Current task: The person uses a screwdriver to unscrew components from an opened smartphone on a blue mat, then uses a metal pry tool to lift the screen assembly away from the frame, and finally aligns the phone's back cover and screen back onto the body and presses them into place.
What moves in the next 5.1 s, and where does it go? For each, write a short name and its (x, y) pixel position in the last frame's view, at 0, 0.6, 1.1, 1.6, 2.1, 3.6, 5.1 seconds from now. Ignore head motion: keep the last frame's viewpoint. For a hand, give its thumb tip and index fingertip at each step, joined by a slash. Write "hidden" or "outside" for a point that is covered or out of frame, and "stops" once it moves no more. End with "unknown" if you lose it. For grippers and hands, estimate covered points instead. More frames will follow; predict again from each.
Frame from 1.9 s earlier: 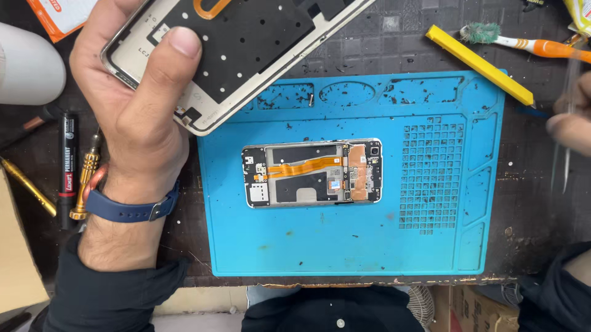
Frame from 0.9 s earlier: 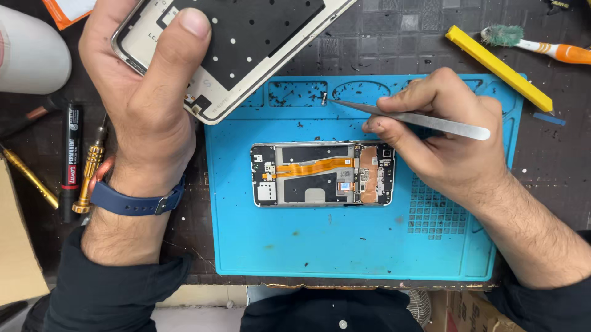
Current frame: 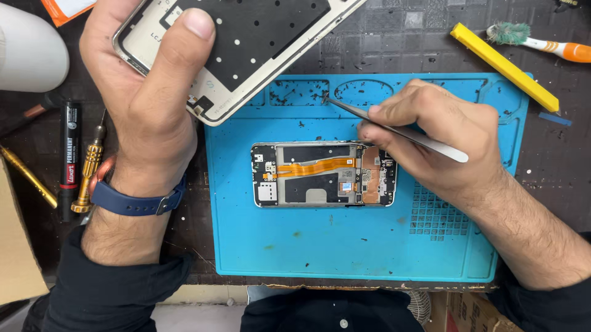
rose-gold phone back cover: (245, 35) (326, 74) (361, 120) (363, 125) (362, 125) (362, 123) (346, 108)
metal tweezers: (399, 130) (508, 119) (490, 157) (482, 154) (474, 152) (473, 158) (455, 81)
tiny metal side button: (326, 99) (425, 108) (385, 146) (382, 147) hidden hidden hidden
left hand: (196, 31)/(190, 20) (287, 86)/(287, 61) (320, 131)/(327, 107) (322, 133)/(326, 114) (324, 134)/(329, 111) (322, 130)/(326, 110) (302, 109)/(307, 95)
right hand: (361, 132)/(390, 123) (473, 139)/(510, 128) (414, 175)/(450, 136) (402, 175)/(433, 133) (402, 175)/(430, 131) (399, 176)/(425, 135) (453, 94)/(472, 70)

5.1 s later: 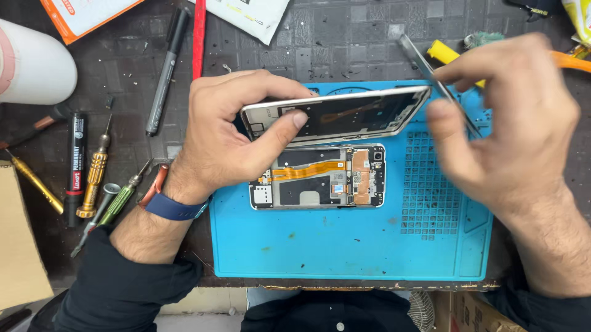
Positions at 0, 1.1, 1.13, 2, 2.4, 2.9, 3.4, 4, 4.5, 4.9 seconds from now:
rose-gold phone back cover: (337, 114) (325, 128) (326, 128) (334, 132) (334, 141) (332, 142) (329, 153) (325, 154) stops
opened smartphone body with screen: (317, 177) (317, 177) (317, 177) (366, 183) (387, 182) (359, 171) (357, 179) (354, 182) stops
metal tweezers: (440, 87) (425, 68) stops
left hand: (296, 116)/(300, 103) (255, 193)/(224, 169) (259, 196)/(228, 171) (350, 174)/(349, 142) (354, 182)/(370, 150) (370, 201)/(393, 190) (374, 212)/(377, 197) (360, 214)/(354, 209) (369, 213)/(365, 207) (371, 218)/(362, 212)
right hand: (440, 99)/(456, 76) (405, 115)/(410, 101) (404, 115)/(409, 101) (416, 134)/(416, 119) (417, 140)/(417, 126) (414, 142)/(415, 128) (414, 161)/(406, 148) (407, 162)/(403, 150) (406, 162)/(401, 150) (403, 160)/(401, 148)

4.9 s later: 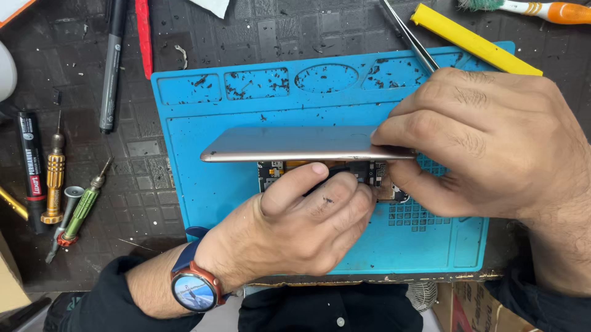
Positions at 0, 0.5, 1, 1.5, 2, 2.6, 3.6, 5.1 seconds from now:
rose-gold phone back cover: (307, 145) (306, 145) (306, 145) (313, 144) (316, 137) (316, 134) (320, 135) (308, 143)
opened smartphone body with screen: (338, 172) (336, 171) (339, 172) (337, 170) (337, 161) (337, 157) (339, 160) (328, 166)
left hand: (359, 208)/(349, 202) (360, 211)/(356, 200) (366, 210)/(352, 206) (364, 211)/(359, 193) (363, 203)/(361, 190) (361, 206)/(365, 190) (362, 213)/(371, 184) (359, 212)/(372, 182)

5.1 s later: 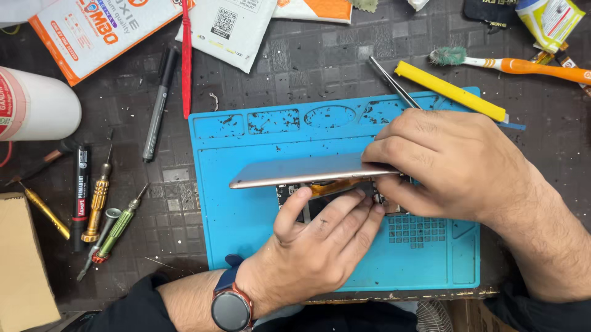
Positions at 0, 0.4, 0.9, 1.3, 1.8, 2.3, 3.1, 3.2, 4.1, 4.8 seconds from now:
rose-gold phone back cover: (316, 171) (319, 169) (346, 158) (367, 164) (362, 175) (357, 180) stops
opened smartphone body with screen: (334, 192) (340, 198) (345, 194) (347, 200) (348, 210) (345, 216) hidden hidden (357, 216) (356, 216)
left hand: (364, 234)/(375, 206) (363, 245)/(390, 231) (300, 183)/(279, 138) (317, 179)/(320, 157) (313, 183)/(320, 168) (316, 188)/(318, 175) (325, 194)/(324, 184) stops
right hand: (387, 174)/(379, 157) (393, 170)/(382, 155) (412, 149)/(410, 136) (427, 152)/(437, 139) (436, 177)/(481, 154) (409, 218)/(410, 209) (411, 226)/(407, 211) (411, 219)/(401, 203) (417, 217)/(404, 205) (418, 219)/(406, 203)

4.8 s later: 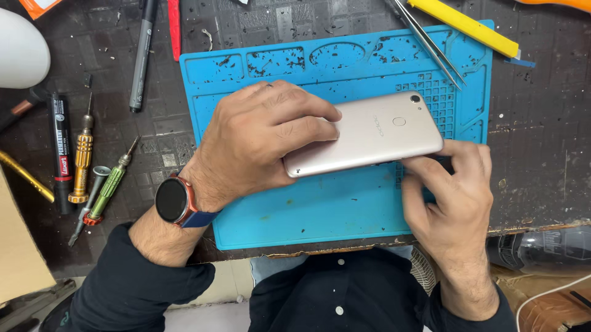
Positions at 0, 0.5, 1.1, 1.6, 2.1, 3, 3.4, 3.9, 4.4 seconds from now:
rose-gold phone back cover: (363, 134) (364, 134) (363, 133) (362, 133) (363, 132) (362, 132) (361, 131) (360, 124) (359, 112)
opened smartphone body with screen: (360, 167) (361, 168) (353, 168) (354, 168) (350, 169) (349, 166) (347, 165) (352, 158) (352, 149)
left hand: (324, 146)/(327, 134) (322, 145)/(328, 133) (326, 147)/(326, 134) (323, 146)/(323, 131) (323, 148)/(324, 131) (320, 147)/(323, 128) (319, 147)/(322, 128) (311, 137)/(320, 107) (306, 129)/(314, 101)
right hand: (415, 173)/(405, 157) (415, 173)/(403, 162) (423, 179)/(396, 160) (433, 177)/(405, 158) (419, 197)/(393, 166) (416, 192)/(392, 157) (410, 196)/(387, 154) (401, 185)/(387, 156) (390, 182)/(416, 141)

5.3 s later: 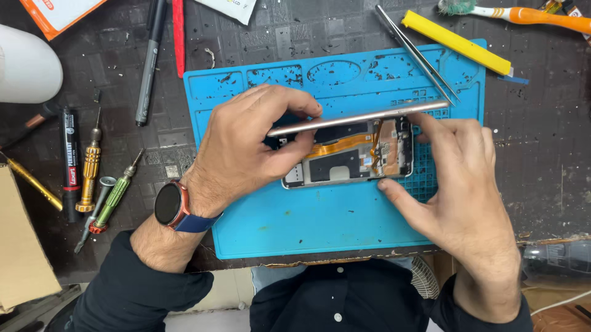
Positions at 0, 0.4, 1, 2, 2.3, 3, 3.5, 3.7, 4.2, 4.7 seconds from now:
rose-gold phone back cover: (357, 118) (357, 122) (354, 120) (359, 109) (360, 110) (358, 107) (360, 106) (360, 108) (356, 113) (361, 106)
opened smartphone body with screen: (346, 155) (337, 159) (340, 159) (339, 139) (341, 134) (342, 125) (346, 123) (352, 123) (353, 119) (361, 122)
left hand: (308, 132)/(308, 111) (305, 134)/(310, 111) (303, 129)/(311, 106) (290, 102)/(317, 96) (290, 100)/(316, 97) (283, 97)/(315, 102) (278, 109)/(312, 103) (312, 135)/(324, 103) (312, 134)/(323, 107) (321, 139)/(325, 107)
right hand: (385, 186)/(416, 115) (386, 196)/(405, 121) (386, 194)/(402, 131) (400, 138)/(399, 139) (410, 133)/(411, 131) (407, 127)/(404, 119) (410, 125)/(404, 119) (410, 120)/(406, 113) (413, 114)/(435, 94) (414, 109)/(440, 89)

